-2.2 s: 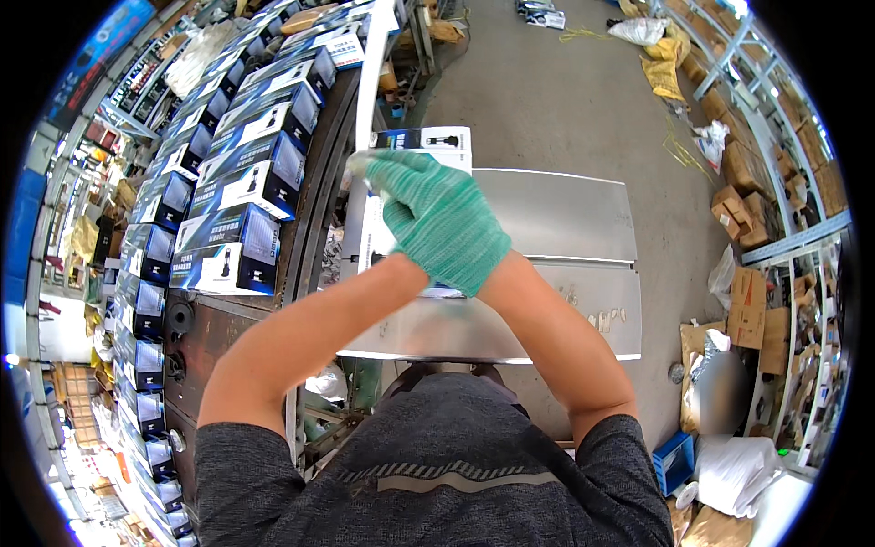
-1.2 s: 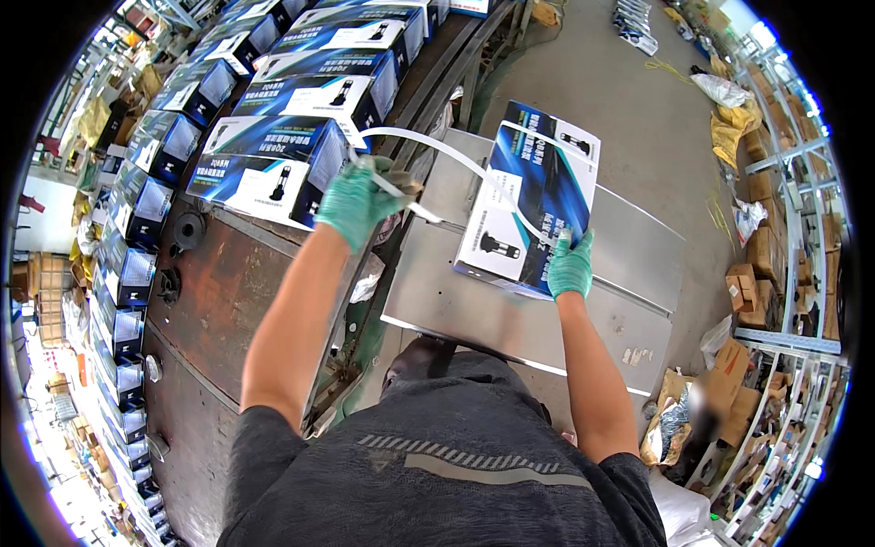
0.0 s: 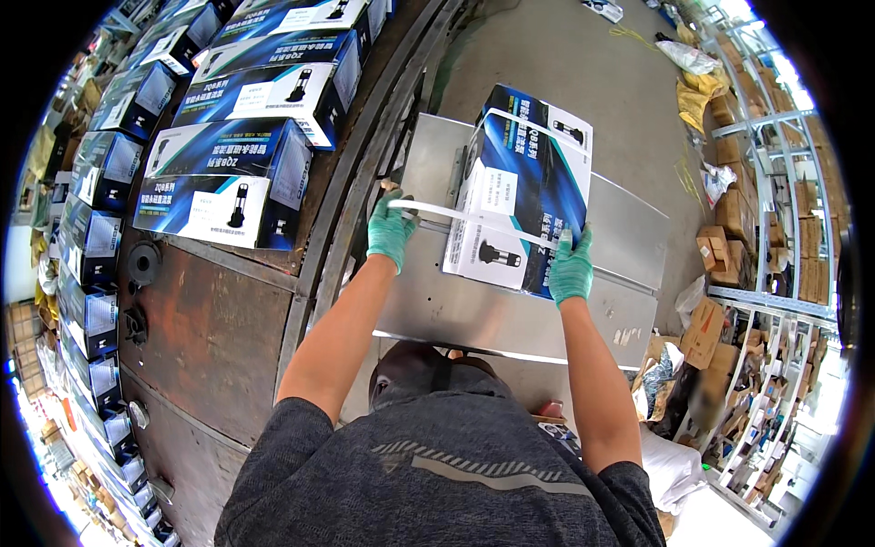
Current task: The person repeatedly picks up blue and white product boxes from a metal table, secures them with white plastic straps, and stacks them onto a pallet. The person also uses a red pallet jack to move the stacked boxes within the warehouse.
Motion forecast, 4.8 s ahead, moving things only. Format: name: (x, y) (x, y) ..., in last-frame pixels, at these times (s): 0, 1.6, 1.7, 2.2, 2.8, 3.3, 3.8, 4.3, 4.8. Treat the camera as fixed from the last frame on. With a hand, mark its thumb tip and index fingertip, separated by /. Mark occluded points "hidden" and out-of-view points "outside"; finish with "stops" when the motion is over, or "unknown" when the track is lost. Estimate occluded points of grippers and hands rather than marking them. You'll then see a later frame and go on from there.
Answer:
blue and white product box: (522, 191) (514, 203) (541, 226) (512, 286) (481, 299) (482, 458) (501, 546) stops
white plastic strap: (465, 216) (501, 250) (504, 268) (472, 255) (424, 279) (461, 447) (512, 533) (513, 538) (500, 541)
left hand: (399, 203)/(399, 191) (447, 214)/(431, 200) (459, 202)/(448, 191) (483, 165)/(482, 175) (429, 177)/(435, 189) (515, 367)/(499, 370) (562, 529)/(551, 520) (544, 544)/(544, 537) (538, 533)/(544, 522)
right hand: (566, 232)/(589, 227) (565, 137)/(574, 136) (603, 196)/(610, 198) (566, 355)/(552, 349) (534, 381)/(534, 367) (484, 510)/(488, 502) outside (468, 541)/outside (467, 541)/outside

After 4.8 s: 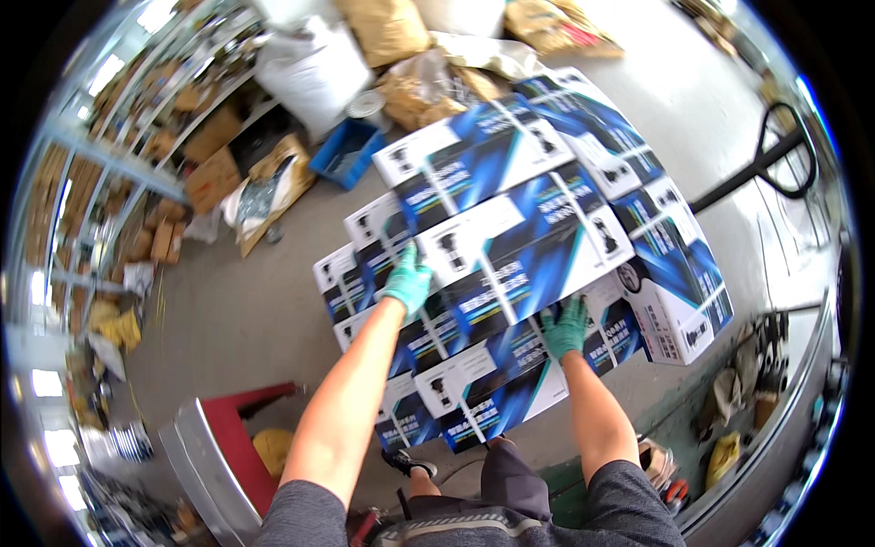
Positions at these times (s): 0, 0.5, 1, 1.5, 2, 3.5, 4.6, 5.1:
blue and white product box: outside outside outside outside outside outside (274, 544) (253, 532)
left hand: (423, 255)/(408, 249) (343, 526)/(341, 520) outside outside outside outside outside outside
right hand: (544, 312)/(578, 291) (493, 399)/(492, 385) (305, 446)/(312, 444) outside outside outside (252, 512)/(262, 517) (218, 530)/(227, 524)

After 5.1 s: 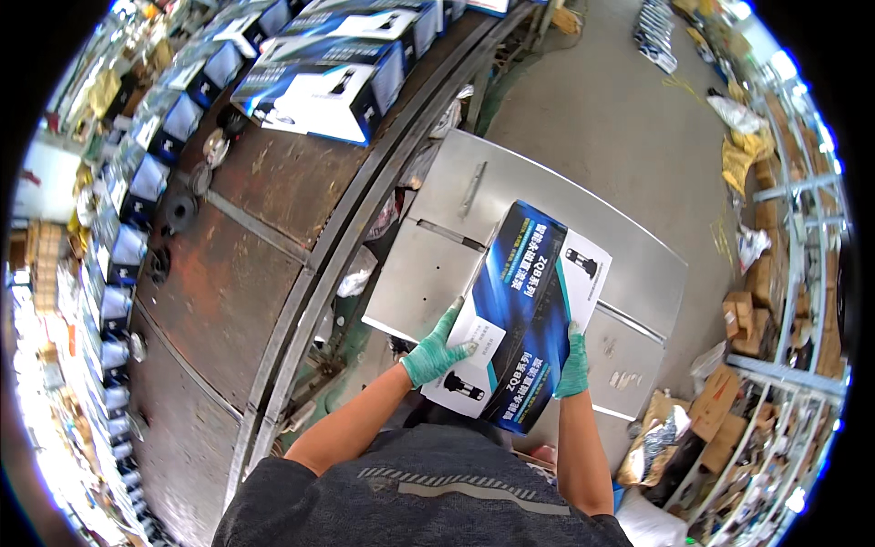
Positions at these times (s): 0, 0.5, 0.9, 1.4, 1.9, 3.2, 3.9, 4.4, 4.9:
blue and white product box: (520, 315) (491, 297) (496, 303) (488, 298) (534, 327) (493, 301) stops
white plastic strap: hidden hidden hidden (610, 312) (753, 330) (435, 157) (463, 190) (482, 201) (502, 231)
left hand: (475, 347)/(459, 299) (457, 337)/(438, 288) (448, 332)/(441, 284) (457, 320)/(460, 288) (573, 335)/(592, 326) (335, 161)/(350, 167) (403, 205)/(410, 194) (426, 214)/(433, 199) (448, 251)/(457, 231)
right hand: (571, 322)/(561, 308) (557, 304)/(537, 297) (567, 312)/(557, 306) (624, 332)/(625, 317) (695, 281)/(692, 264) (567, 240)/(591, 248) stops

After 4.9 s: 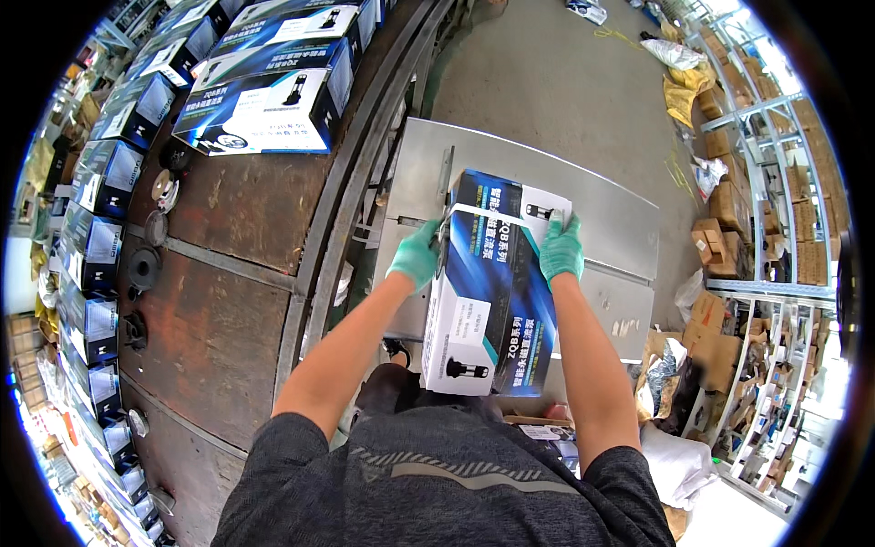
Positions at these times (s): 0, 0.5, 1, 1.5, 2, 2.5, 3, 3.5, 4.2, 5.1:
blue and white product box: (495, 283) (490, 283) (464, 276) (487, 222) (501, 179) (477, 173) (537, 189) (593, 231) (510, 179) (511, 181)
white plastic strap: (492, 215) (502, 214) (486, 211) (524, 154) (530, 120) (493, 107) (566, 131) (618, 162) (525, 114) (520, 114)
white plastic strap: hidden hidden hidden (636, 280) (636, 280) (609, 269) (706, 278) (433, 145) (376, 165) (424, 186)
left hand: (435, 244)/(439, 221) (403, 334)/(407, 326) (404, 331)/(421, 325) (406, 277)/(422, 278) (412, 207)/(410, 217) (411, 208)/(401, 222) (484, 216)/(483, 196) (448, 195)/(459, 181) (270, 173)/(284, 179) (373, 199)/(384, 199)
right hand: (556, 213)/(574, 215) (547, 215)/(565, 211) (507, 343)/(507, 327) (496, 317)/(518, 279) (526, 262)/(522, 252) (645, 276)/(643, 277) (729, 281)/(732, 272) (602, 199)/(591, 165) (548, 208)/(576, 205) (554, 215)/(576, 211)

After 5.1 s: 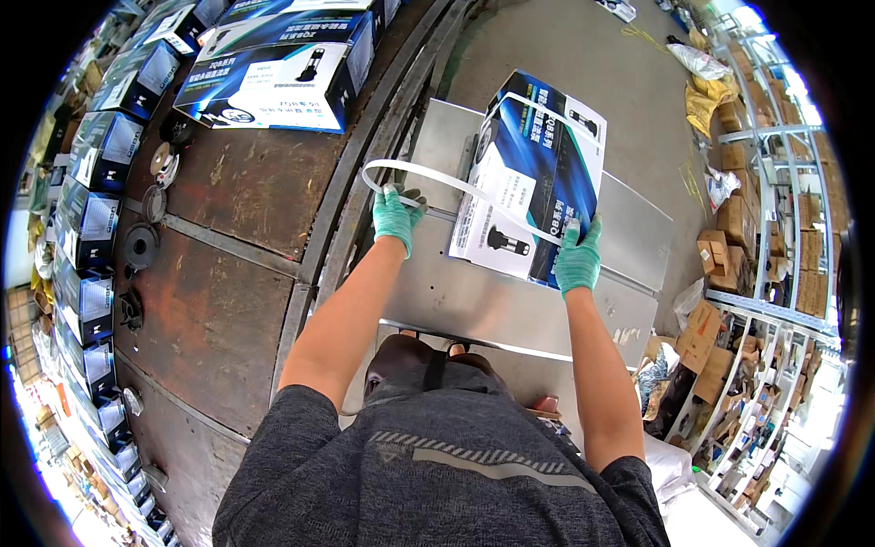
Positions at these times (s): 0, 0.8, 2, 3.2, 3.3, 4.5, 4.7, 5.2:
blue and white product box: (533, 181) (537, 180) (507, 187) (482, 308) (483, 312) (453, 523) (447, 522) (439, 528)
white plastic strap: (551, 114) (552, 115) (558, 125) (514, 346) (513, 352) outside outside hidden
white plastic strap: (444, 179) (515, 221) (497, 237) (453, 243) (454, 248) (466, 509) (460, 506) (438, 512)
left hand: (387, 185)/(399, 185) (468, 215)/(468, 198) (463, 210)/(444, 179) (541, 204)/(518, 224) (539, 208)/(516, 228) (503, 538)/(498, 529) (496, 539)/(497, 529) (483, 521)/(485, 509)
right hand: (574, 223)/(596, 219) (572, 222)/(594, 218) (575, 124)/(585, 119) (511, 411)/(492, 396) (510, 416)/(493, 402) outside outside (400, 521)/(392, 511)

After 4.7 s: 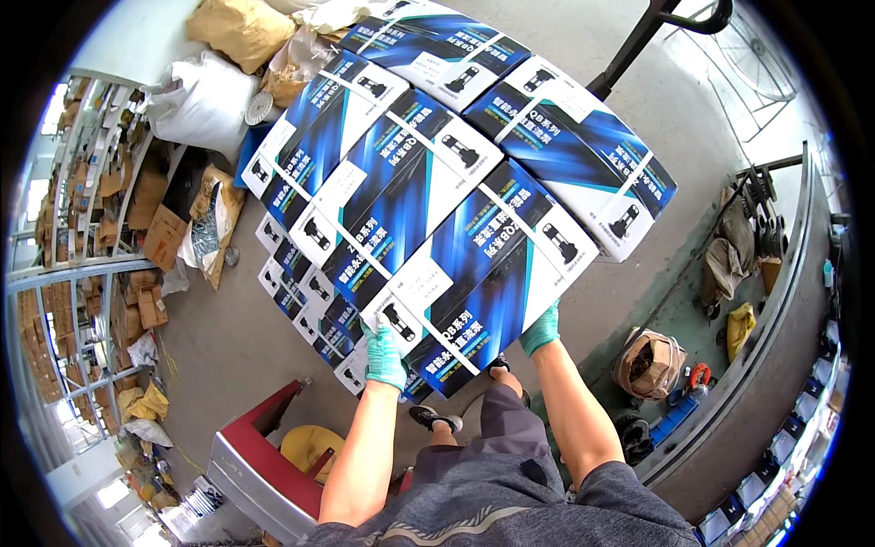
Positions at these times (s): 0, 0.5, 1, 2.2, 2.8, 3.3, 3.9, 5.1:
blue and white product box: (479, 278) (506, 243) hidden hidden hidden hidden hidden hidden
white plastic strap: (435, 332) (490, 277) hidden hidden hidden hidden hidden hidden
steel-topped red strapping machine: (267, 472) (267, 472) (267, 472) (300, 500) (281, 510) (274, 524) (273, 532) outside
left hand: (382, 312)/(383, 303) (384, 390)/(383, 373) (409, 537)/(409, 535) outside/(389, 546) outside outside outside (308, 466)/(305, 455)
right hand: (560, 276)/(528, 265) (542, 323)/(542, 333) (435, 332)/(442, 333) (218, 411)/(216, 391) (216, 421)/(212, 406) (210, 442)/(203, 429) (199, 438)/(201, 433) (301, 537)/(301, 531)

